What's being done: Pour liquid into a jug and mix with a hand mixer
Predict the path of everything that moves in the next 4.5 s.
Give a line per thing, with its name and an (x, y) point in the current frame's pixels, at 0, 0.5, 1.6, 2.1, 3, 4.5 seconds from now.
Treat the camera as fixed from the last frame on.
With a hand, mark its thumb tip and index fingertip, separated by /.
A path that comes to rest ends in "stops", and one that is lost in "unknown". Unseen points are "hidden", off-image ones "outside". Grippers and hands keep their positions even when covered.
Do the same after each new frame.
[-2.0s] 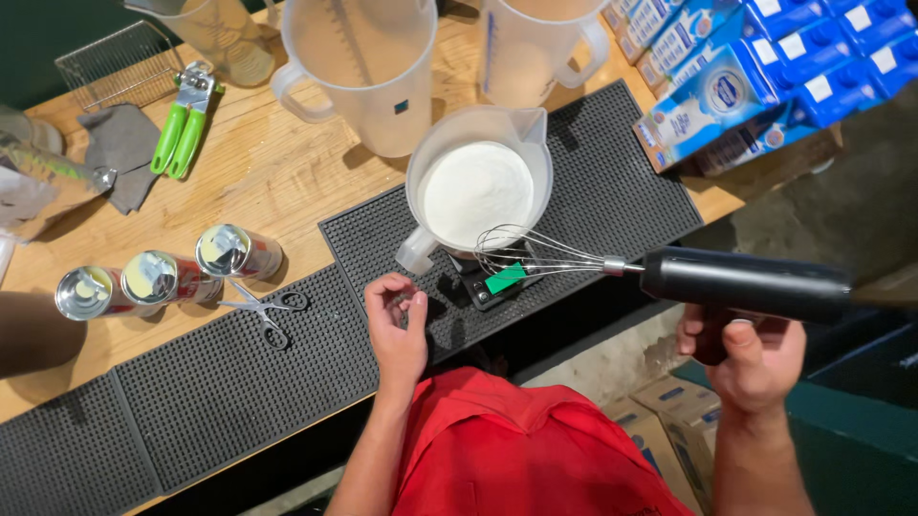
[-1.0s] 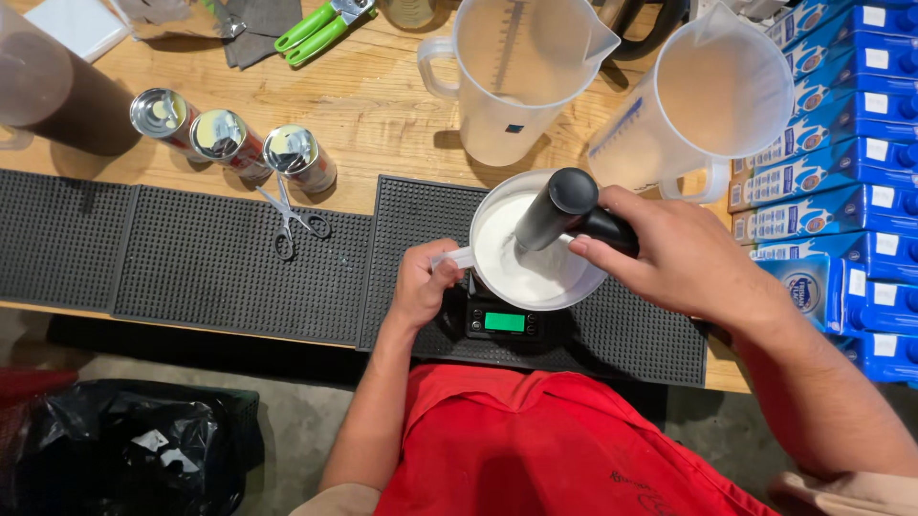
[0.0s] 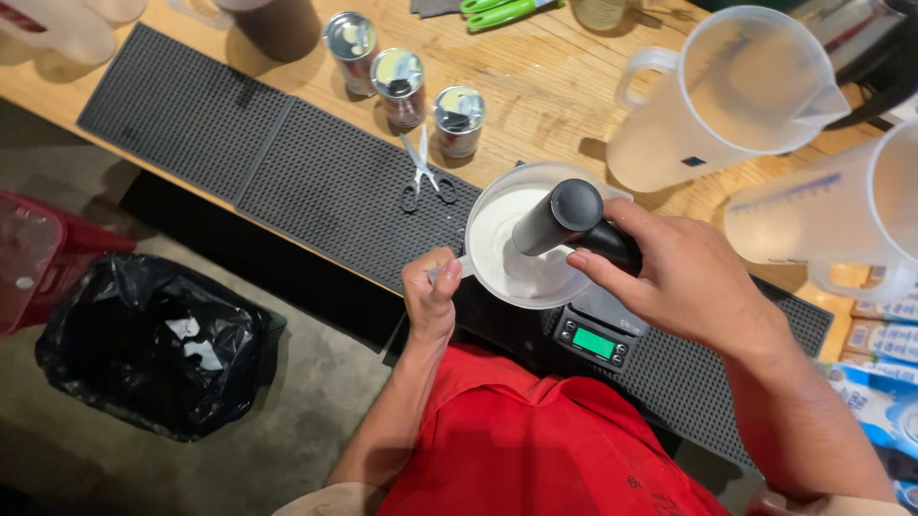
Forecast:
black electric hand mixer with whisk: (567, 226) (523, 219) (564, 264) (590, 288) (638, 222) (633, 219)
small clear plastic measuring jug: (535, 236) (507, 234) (563, 251) stops
left hand: (456, 260)/(439, 292) (422, 251)/(410, 279) (478, 242)/(457, 270) (477, 242)/(452, 268) (482, 245)/(452, 269) (484, 245)/(454, 269)
right hand: (576, 263)/(599, 232) (530, 250)/(551, 229) (567, 301)/(591, 279) (595, 329)/(616, 302) (634, 260)/(669, 254) (631, 258)/(660, 242)

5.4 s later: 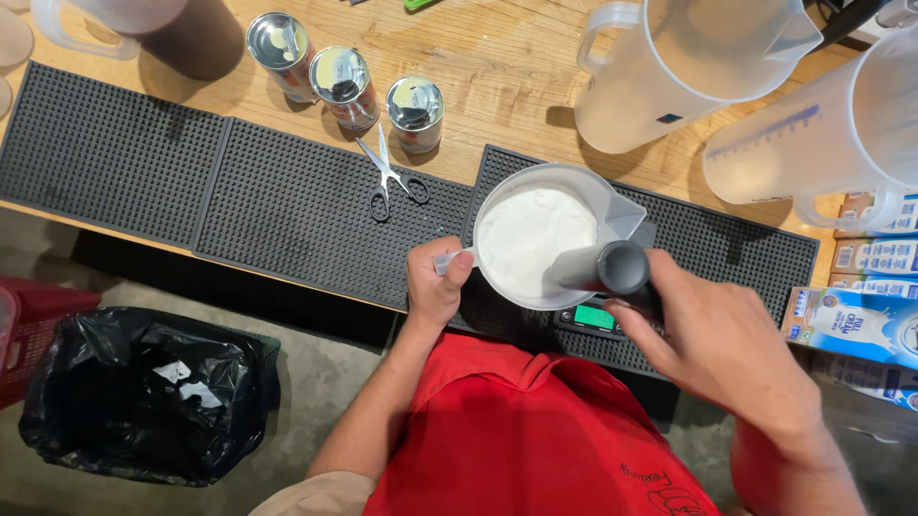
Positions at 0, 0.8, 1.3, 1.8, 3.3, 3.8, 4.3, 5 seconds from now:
black electric hand mixer with whisk: (608, 272) (552, 260) (557, 210) (630, 226) (590, 225) (616, 225) (615, 211) (564, 208)
right hand: (616, 314)/(653, 294) (559, 300)/(593, 272) (562, 253)/(586, 205) (633, 270)/(664, 239) (592, 268)/(610, 228) (616, 268)/(639, 237) (622, 250)/(643, 218) (579, 249)/(590, 216)

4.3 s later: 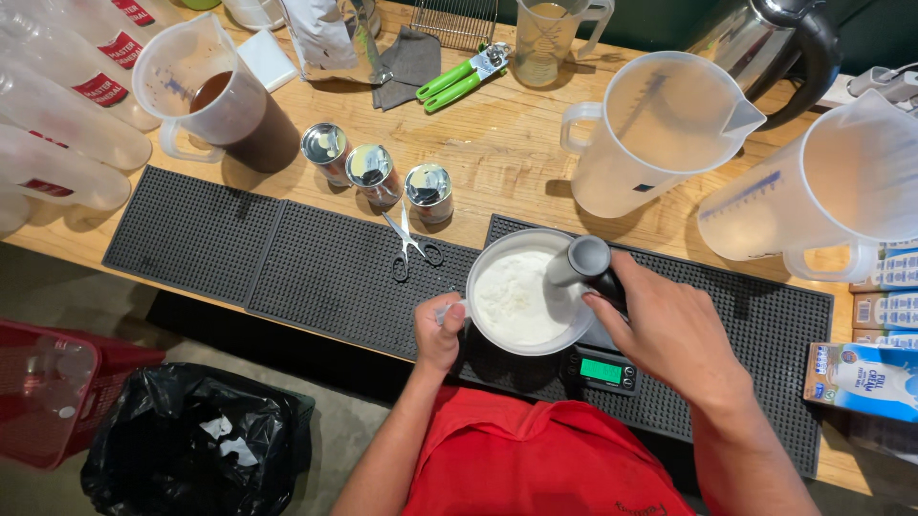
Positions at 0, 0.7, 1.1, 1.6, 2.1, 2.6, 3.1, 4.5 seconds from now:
black electric hand mixer with whisk: (582, 269) (533, 267) (579, 288) (521, 288) (611, 284) (594, 332) (563, 324) (527, 287)
right hand: (589, 302)/(609, 275) (546, 300)/(556, 274) (581, 325)/(612, 307) (523, 324)/(544, 298) (606, 320)/(624, 295) (597, 373)/(609, 352) (560, 366)/(569, 309) (532, 327)/(550, 287)

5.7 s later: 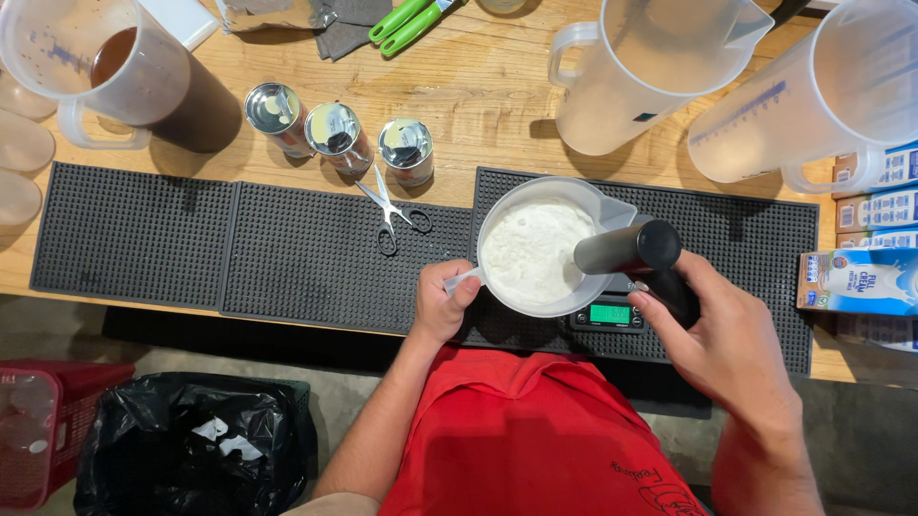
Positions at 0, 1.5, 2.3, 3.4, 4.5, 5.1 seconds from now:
black electric hand mixer with whisk: (635, 257) (540, 294) (638, 264) (624, 168) (638, 174) (535, 203)
right hand: (640, 301)/(658, 263) (560, 335)/(559, 274) (644, 311)/(665, 262) (642, 212)/(663, 158) (647, 217)/(673, 165) (561, 243)/(569, 185)

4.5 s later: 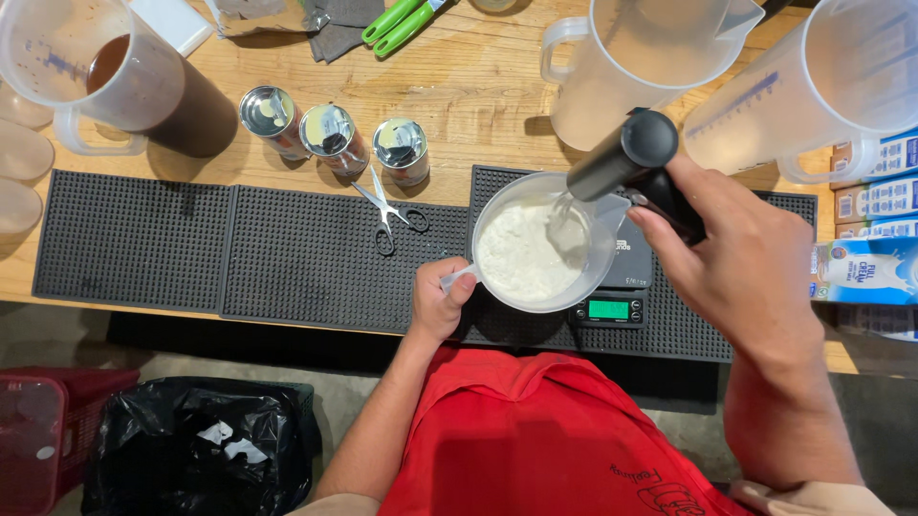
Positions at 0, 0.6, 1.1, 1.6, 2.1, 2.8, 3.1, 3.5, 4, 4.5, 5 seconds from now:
black electric hand mixer with whisk: (628, 166) (525, 196) (558, 271) (639, 240) (606, 264) (585, 272) (583, 279) (617, 276) (601, 280) (585, 270) (589, 277)
right hand: (638, 209)/(663, 156) (552, 236)/(558, 178) (579, 314)/(590, 253) (647, 286)/(667, 233) (618, 310)/(633, 258) (597, 318)/(610, 263) (599, 325)/(611, 270) (630, 320)/(646, 265) (615, 326)/(630, 268) (599, 306)/(604, 263) (600, 312)/(614, 279)

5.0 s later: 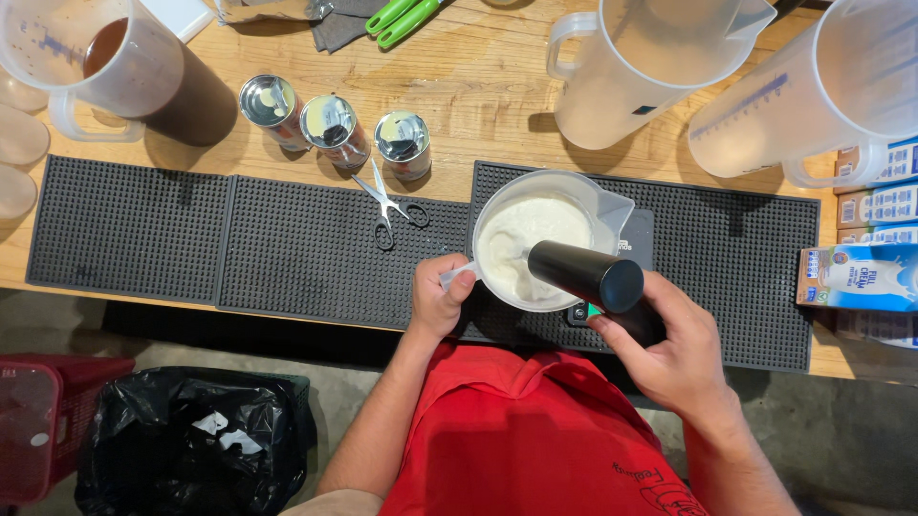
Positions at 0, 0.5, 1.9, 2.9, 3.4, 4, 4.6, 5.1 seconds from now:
black electric hand mixer with whisk: (591, 278) (588, 293) (670, 232) (632, 284) (536, 276) (525, 262) (596, 267) (619, 235)
right hand: (601, 314)/(615, 280) (602, 327)/(616, 294) (673, 291)/(697, 236) (655, 344)/(663, 287) (570, 336)/(566, 272) (562, 326)/(559, 256) (622, 323)/(626, 265) (633, 287)/(648, 235)

